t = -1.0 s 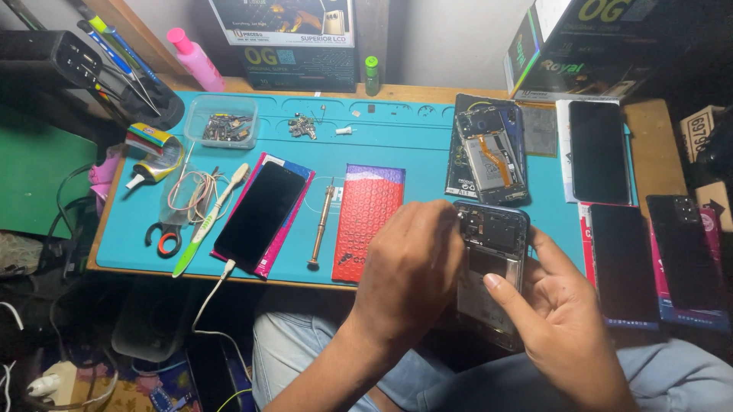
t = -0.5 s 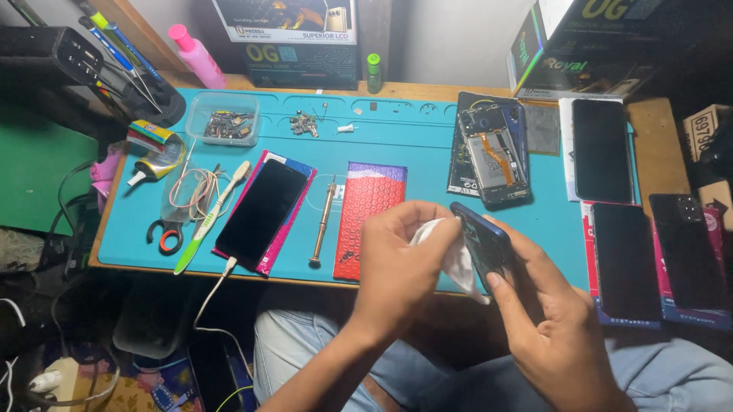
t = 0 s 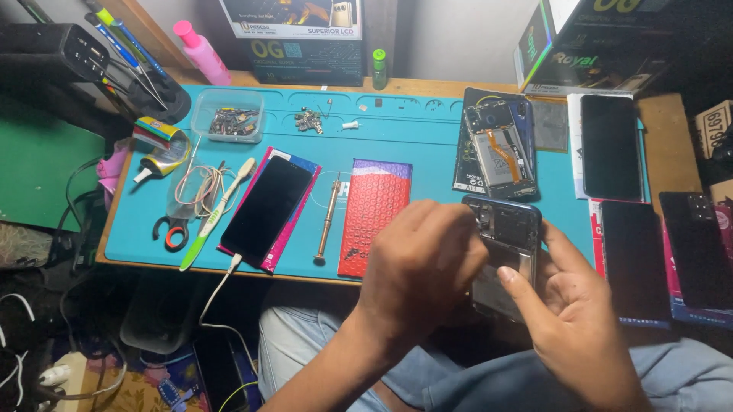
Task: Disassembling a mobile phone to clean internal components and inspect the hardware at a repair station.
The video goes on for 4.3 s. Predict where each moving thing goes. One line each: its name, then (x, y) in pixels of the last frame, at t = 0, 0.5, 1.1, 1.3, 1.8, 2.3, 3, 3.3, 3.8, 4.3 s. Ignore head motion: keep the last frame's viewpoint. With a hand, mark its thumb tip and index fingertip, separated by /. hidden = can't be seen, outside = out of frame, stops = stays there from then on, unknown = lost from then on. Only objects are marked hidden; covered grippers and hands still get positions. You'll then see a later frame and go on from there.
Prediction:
opened smartphone with exposed battery and blue frame: (504, 259) (500, 246) (517, 247) (514, 246) (497, 238) (389, 220) stops
white cleaning cloth: hidden hidden hidden hidden (457, 247) (294, 317) (339, 345) (383, 329) (482, 333) (506, 306)
left hand: (466, 225)/(457, 244) (468, 228)/(464, 244) (471, 222)/(463, 239) (461, 222)/(462, 242) (466, 218)/(466, 220) (282, 281)/(284, 278) (353, 322)/(350, 311) (413, 326)/(412, 310) (503, 336)/(494, 317) (502, 292)/(506, 292)
right hand: (500, 271)/(506, 208) (500, 266)/(505, 212) (513, 261)/(525, 202) (508, 262)/(520, 203) (489, 266)/(503, 212) (388, 216)/(387, 186) (374, 254)/(380, 214) (416, 312)/(414, 314) (524, 310)/(525, 314) (526, 297)/(528, 282)

